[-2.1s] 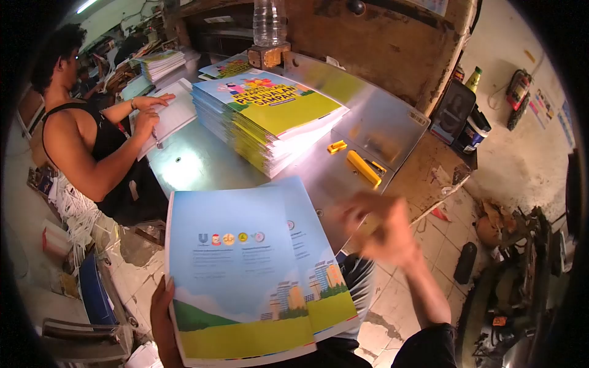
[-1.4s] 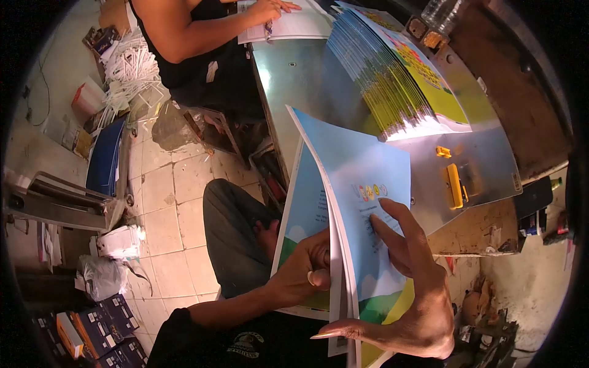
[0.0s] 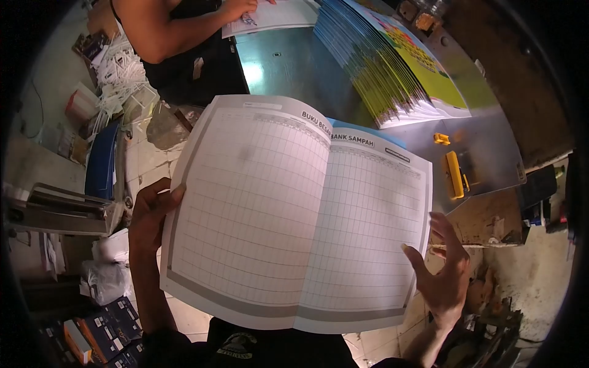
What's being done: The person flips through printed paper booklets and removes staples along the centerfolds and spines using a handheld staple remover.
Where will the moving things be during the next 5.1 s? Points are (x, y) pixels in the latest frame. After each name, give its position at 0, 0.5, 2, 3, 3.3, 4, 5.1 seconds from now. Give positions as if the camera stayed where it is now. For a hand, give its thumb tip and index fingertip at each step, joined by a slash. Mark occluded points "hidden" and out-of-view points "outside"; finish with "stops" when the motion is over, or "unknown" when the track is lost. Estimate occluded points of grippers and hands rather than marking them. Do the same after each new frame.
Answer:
blue and green printed booklet: (313, 225) (309, 229) (345, 229) (341, 231) (329, 228) (305, 206) (310, 200)
yellow stapler with staple remover: (455, 175) (455, 175) (455, 175) (474, 183) (397, 215) (379, 199) (385, 188)
left hand: (179, 190)/(183, 189) (203, 204)/(187, 170) (375, 275)/(406, 220) (351, 240)/(365, 176) (355, 245)/(352, 165) (352, 235)/(344, 163) (351, 241)/(349, 167)
right hand: (409, 252)/(437, 213) (322, 289)/(340, 213) (435, 222)/(425, 194) (480, 172)/(470, 167) (383, 221)/(385, 196) (377, 207)/(366, 182) (372, 201)/(373, 182)

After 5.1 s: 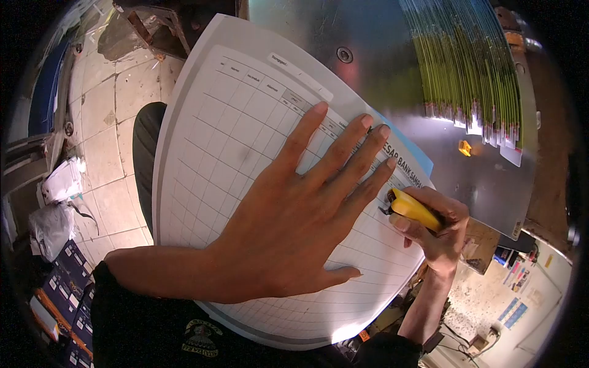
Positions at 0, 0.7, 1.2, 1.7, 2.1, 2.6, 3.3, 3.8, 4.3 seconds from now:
blue and green printed booklet: (308, 198) (310, 203) (299, 199) (303, 200) (301, 203) (294, 199) stops
yellow stapler with staple remover: (414, 210) (414, 230) (404, 230) (401, 234) (399, 234) (384, 235) (398, 235) (395, 235) (399, 233)
right hand: (393, 223)/(400, 191) (400, 236)/(415, 211) (391, 234)/(401, 208) (390, 237)/(401, 208) (387, 240)/(399, 210) (371, 239)/(378, 210) (382, 239)/(394, 210) stops

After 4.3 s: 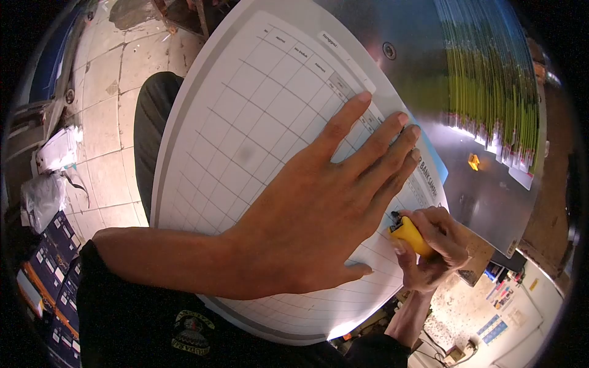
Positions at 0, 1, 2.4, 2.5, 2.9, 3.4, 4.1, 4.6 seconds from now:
right hand: (396, 239)/(407, 211) (400, 237)/(411, 210) (386, 241)/(403, 217) (388, 238)/(405, 213) (382, 240)/(401, 217) (387, 240)/(404, 212) (388, 241)/(408, 213) (393, 239)/(408, 211)

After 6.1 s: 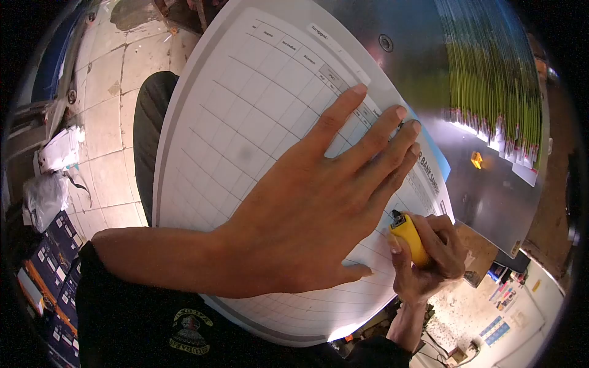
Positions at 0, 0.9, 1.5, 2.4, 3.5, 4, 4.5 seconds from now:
blue and green printed booklet: (317, 187) (316, 188) (319, 189) (316, 187) (319, 193) (366, 243) (369, 270)
yellow stapler with staple remover: (410, 239) (416, 235) (410, 237) (409, 239) (411, 250) (422, 245) (449, 240)
left hand: (363, 272)/(407, 162) (363, 271)/(406, 164) (362, 270)/(406, 162) (364, 269)/(406, 162) (365, 270)/(409, 161) (367, 275)/(425, 165) (354, 281)/(404, 247)
right hand: (388, 238)/(410, 211) (398, 242)/(408, 206) (392, 242)/(408, 212) (390, 239)/(408, 213) (395, 259)/(412, 227) (402, 237)/(423, 212) (478, 232)/(437, 217)

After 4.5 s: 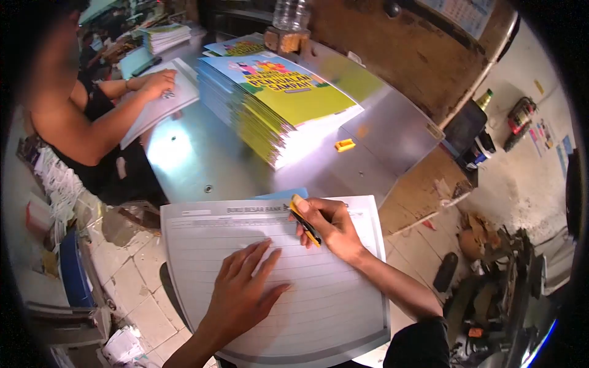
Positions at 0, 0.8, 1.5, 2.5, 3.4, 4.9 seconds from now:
blue and green printed booklet: (276, 276) (246, 265) (242, 264) hidden (242, 264) hidden
yellow stapler with staple remover: (305, 222) (318, 232) (296, 288) (298, 285) (293, 275) (294, 292)
left hand: (286, 289)/(277, 251) (296, 308)/(286, 252) (285, 306)/(264, 258) unknown
right hand: (300, 202)/(291, 221) (304, 240)/(305, 221) (301, 294)/(281, 276) (301, 294)/(285, 275) (291, 292)/(284, 267) (295, 297)/(283, 280)

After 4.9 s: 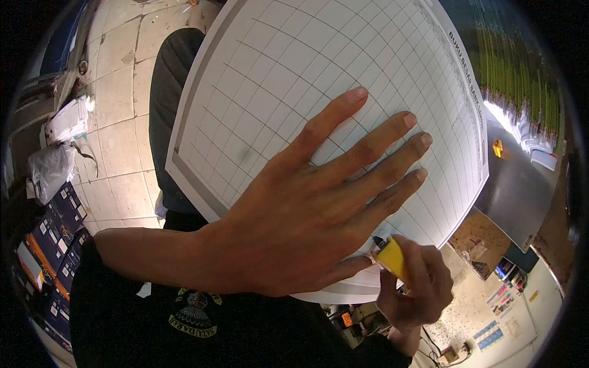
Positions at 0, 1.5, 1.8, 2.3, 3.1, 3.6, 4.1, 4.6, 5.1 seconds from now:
blue and green printed booklet: hidden (337, 145) (339, 146) (356, 157) (363, 146) outside hidden (379, 209) (387, 197)
yellow stapler with staple remover: (393, 258) (392, 262) (382, 264) (384, 266) (461, 251) (486, 353) (478, 310) (464, 271) (460, 259)
right hand: (380, 257)/(398, 231) (367, 271)/(389, 238) (361, 271)/(379, 248) (370, 270)/(383, 255) (467, 262)/(474, 205) (485, 360)/(507, 332) (478, 330)/(488, 324) (449, 261)/(460, 254) (449, 257)/(466, 242)

